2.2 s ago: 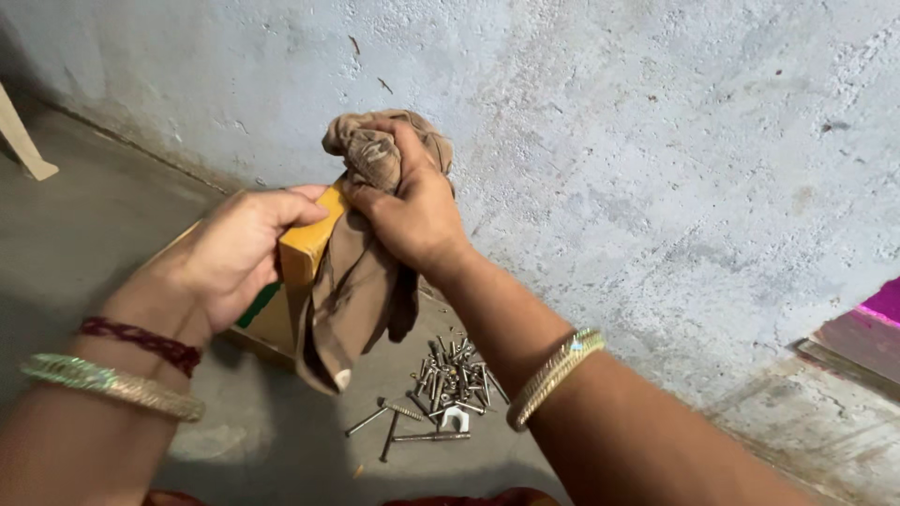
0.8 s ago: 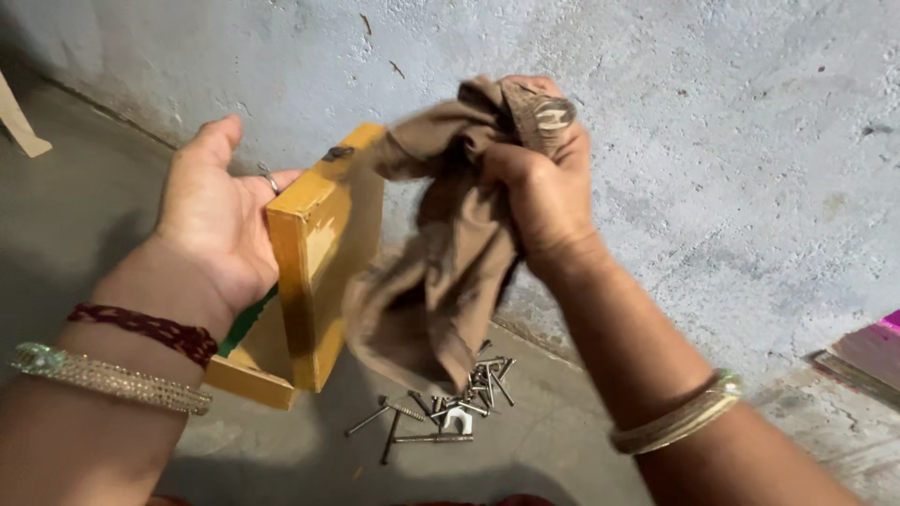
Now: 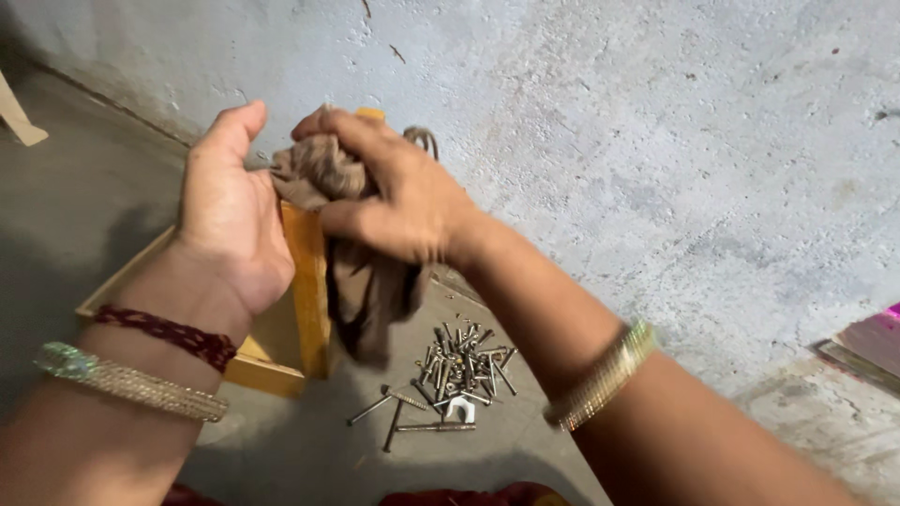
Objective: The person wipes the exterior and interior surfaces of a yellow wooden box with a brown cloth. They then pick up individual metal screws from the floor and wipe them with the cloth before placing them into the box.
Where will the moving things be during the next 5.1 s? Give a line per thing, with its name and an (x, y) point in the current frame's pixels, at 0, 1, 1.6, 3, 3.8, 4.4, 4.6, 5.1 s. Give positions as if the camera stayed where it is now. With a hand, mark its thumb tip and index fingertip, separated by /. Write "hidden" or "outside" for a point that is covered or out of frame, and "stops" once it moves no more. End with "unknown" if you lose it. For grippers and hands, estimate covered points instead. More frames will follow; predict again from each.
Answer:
yellow wooden box with hinged lid: (292, 309) (300, 334) (300, 324) (291, 322) (204, 299) (283, 353) (281, 346) (273, 342)
brown cloth: (359, 225) (419, 229) (422, 213) (364, 252) (384, 253) (389, 226) (399, 295) (360, 261)
left hand: (255, 106)/(341, 151) (351, 178)/(374, 176) (353, 187)/(380, 187) (273, 119)/(348, 159) (351, 211)/(331, 200) (317, 143)/(338, 155) (294, 119)/(311, 140) (275, 123)/(294, 141)
right hand: (332, 214)/(307, 134) (393, 146)/(395, 122) (405, 138)/(411, 114) (341, 245)/(319, 187) (377, 182)/(376, 137) (385, 220)/(360, 154) (383, 301)/(358, 244) (341, 263)/(310, 197)

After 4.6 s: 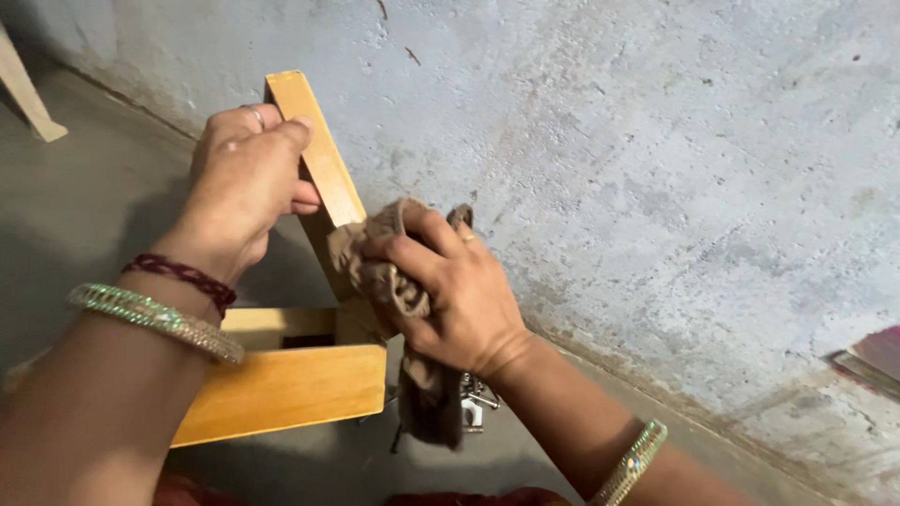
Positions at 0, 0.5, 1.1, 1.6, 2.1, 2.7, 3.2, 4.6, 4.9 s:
yellow wooden box with hinged lid: (288, 344) (281, 341) (284, 328) (327, 270) (317, 321) (319, 313) (321, 323) (289, 254) (298, 246)
brown cloth: (408, 295) (369, 261) (382, 319) (397, 254) (398, 280) (399, 261) (380, 310) (403, 330) (454, 308)
left hand: (305, 118)/(322, 139) (287, 122)/(305, 139) (312, 155)/(314, 168) (371, 310)/(329, 229) (367, 295)/(351, 259) (346, 223)/(350, 237) (252, 138)/(315, 180) (230, 141)/(284, 137) (266, 169)/(270, 168)
right hand: (392, 301)/(368, 243) (351, 262)/(321, 195) (342, 303)/(373, 229) (360, 201)/(388, 153) (350, 248)/(375, 199) (385, 231)/(374, 176) (340, 274)/(322, 236) (367, 330)/(326, 311) (419, 289)/(387, 274)

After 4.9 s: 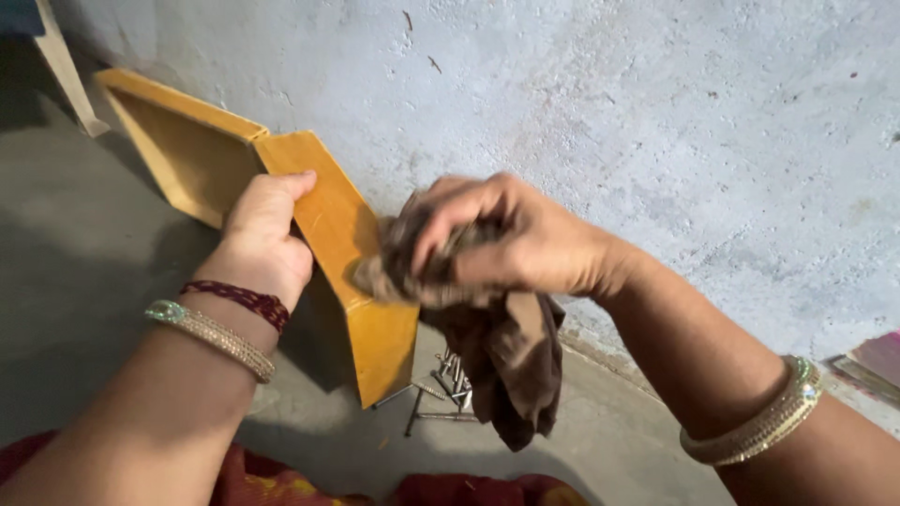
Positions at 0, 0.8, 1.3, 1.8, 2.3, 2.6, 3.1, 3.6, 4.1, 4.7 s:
yellow wooden box with hinged lid: (330, 239) (315, 218) (363, 259) (345, 256) (372, 253) (374, 257) (374, 252) (350, 252) (342, 263) (370, 291)
brown cloth: (478, 295) (385, 254) (420, 190) (432, 235) (462, 178) (467, 219) (444, 256) (404, 296) (400, 219) (411, 191)
left hand: (307, 168)/(308, 167) (303, 172)/(315, 180) (375, 162)/(412, 169) (323, 110)/(370, 146) (398, 130)/(465, 167) (402, 131)/(469, 165) (391, 124)/(468, 165) (348, 116)/(408, 149) (322, 116)/(394, 143) (350, 128)/(425, 137)
right hand: (448, 277)/(420, 262) (392, 239)/(401, 182) (419, 179)/(437, 152) (442, 219)/(466, 204) (478, 180)/(522, 132) (480, 216)/(523, 150) (418, 281)/(444, 210) (383, 337)/(384, 270) (373, 244)/(389, 172) (398, 166)/(429, 94)

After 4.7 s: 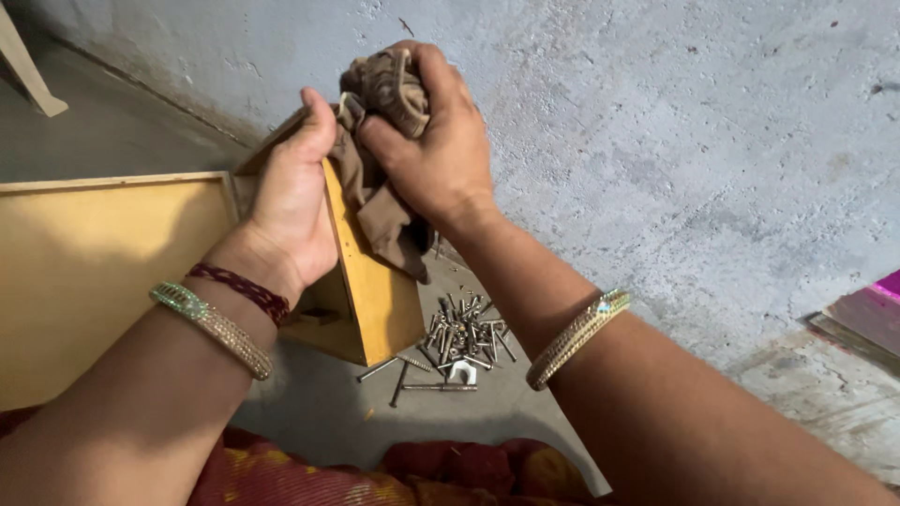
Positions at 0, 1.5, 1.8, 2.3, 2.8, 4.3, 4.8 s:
yellow wooden box with hinged lid: (345, 260) (333, 198) (327, 187) (295, 163) (303, 168) (319, 218) (302, 183)
brown cloth: (382, 155) (412, 213) (430, 215) (387, 206) (412, 258) (397, 262) (413, 259)
left hand: (311, 86)/(394, 97) (284, 69)/(352, 89) (334, 164)/(340, 142) (279, 150)/(324, 162) (287, 131)/(320, 155) (325, 161)/(363, 172) (355, 141)/(396, 165)
right hand: (368, 128)/(395, 49) (401, 177)/(392, 127) (421, 189)/(399, 141) (366, 193)/(348, 131) (401, 226)/(390, 188) (329, 283)/(366, 145) (344, 231)/(406, 164)

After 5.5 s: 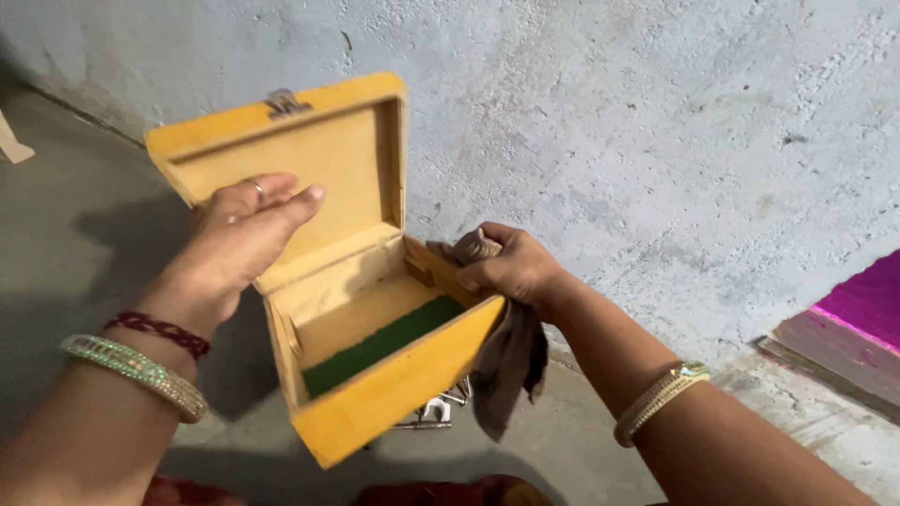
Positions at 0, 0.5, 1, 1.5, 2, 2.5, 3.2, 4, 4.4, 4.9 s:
yellow wooden box with hinged lid: (345, 288) (361, 307) (357, 272) (349, 280) (359, 242) (348, 265) (353, 272) (385, 280) (400, 285) (370, 295)
brown cloth: (499, 323) (515, 281) (547, 279) (406, 190) (318, 195) (312, 186) (304, 186) (350, 152) (403, 182) (327, 180)
left hand: (315, 188)/(297, 184) (260, 211)/(261, 238) (231, 201)/(257, 208) (253, 181)/(280, 199) (261, 166)/(292, 180) (266, 174)/(302, 184) (264, 172)/(298, 186) (320, 191)/(328, 210) (325, 193)/(341, 204) (264, 165)/(297, 175)
right hand: (462, 283)/(459, 256) (469, 250)/(463, 214) (510, 244)/(517, 211) (402, 124)/(429, 83) (320, 232)/(291, 137) (310, 241)/(306, 140) (330, 241)/(310, 144) (352, 125)/(330, 44) (405, 137)/(402, 83) (311, 254)/(318, 128)

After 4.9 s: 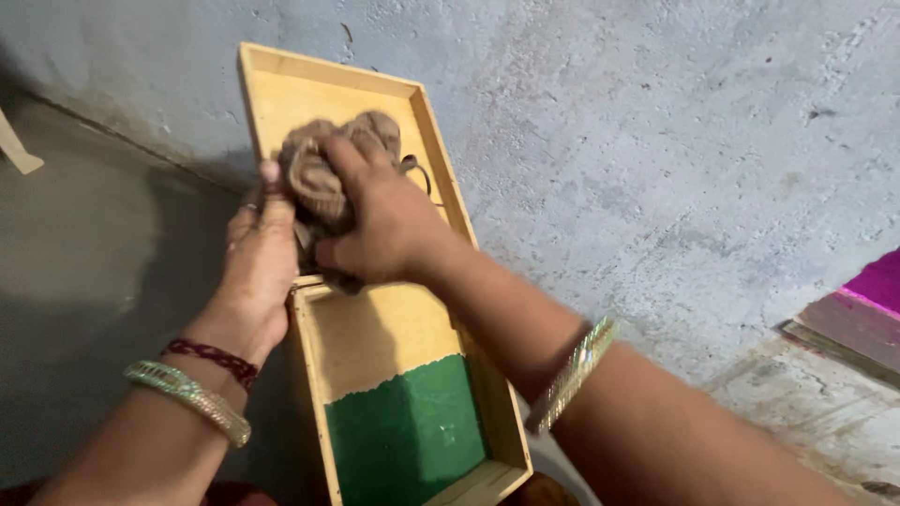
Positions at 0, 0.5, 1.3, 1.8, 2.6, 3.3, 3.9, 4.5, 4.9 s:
yellow wooden box with hinged lid: (382, 295) (387, 289) (370, 290) (369, 299) (365, 303) (368, 299) (386, 291) (360, 291) (341, 283)
brown cloth: (335, 180) (407, 188) (393, 185) (357, 181) (379, 236) (475, 249) (490, 267) (423, 246) (368, 297)
left hand: (271, 168)/(304, 176) (288, 172)/(298, 179) (260, 167)/(287, 191) (265, 163)/(276, 187) (251, 173)/(274, 203) (216, 174)/(259, 218) (339, 204)/(356, 210) (312, 215)/(316, 218) (293, 208)/(295, 210)
right hand: (322, 257)/(323, 128) (405, 216)/(422, 124) (376, 235)/(405, 132) (363, 215)/(393, 110) (385, 276)/(396, 184) (466, 292)/(515, 195) (477, 282)/(504, 230) (406, 300)/(417, 214) (392, 366)/(352, 292)

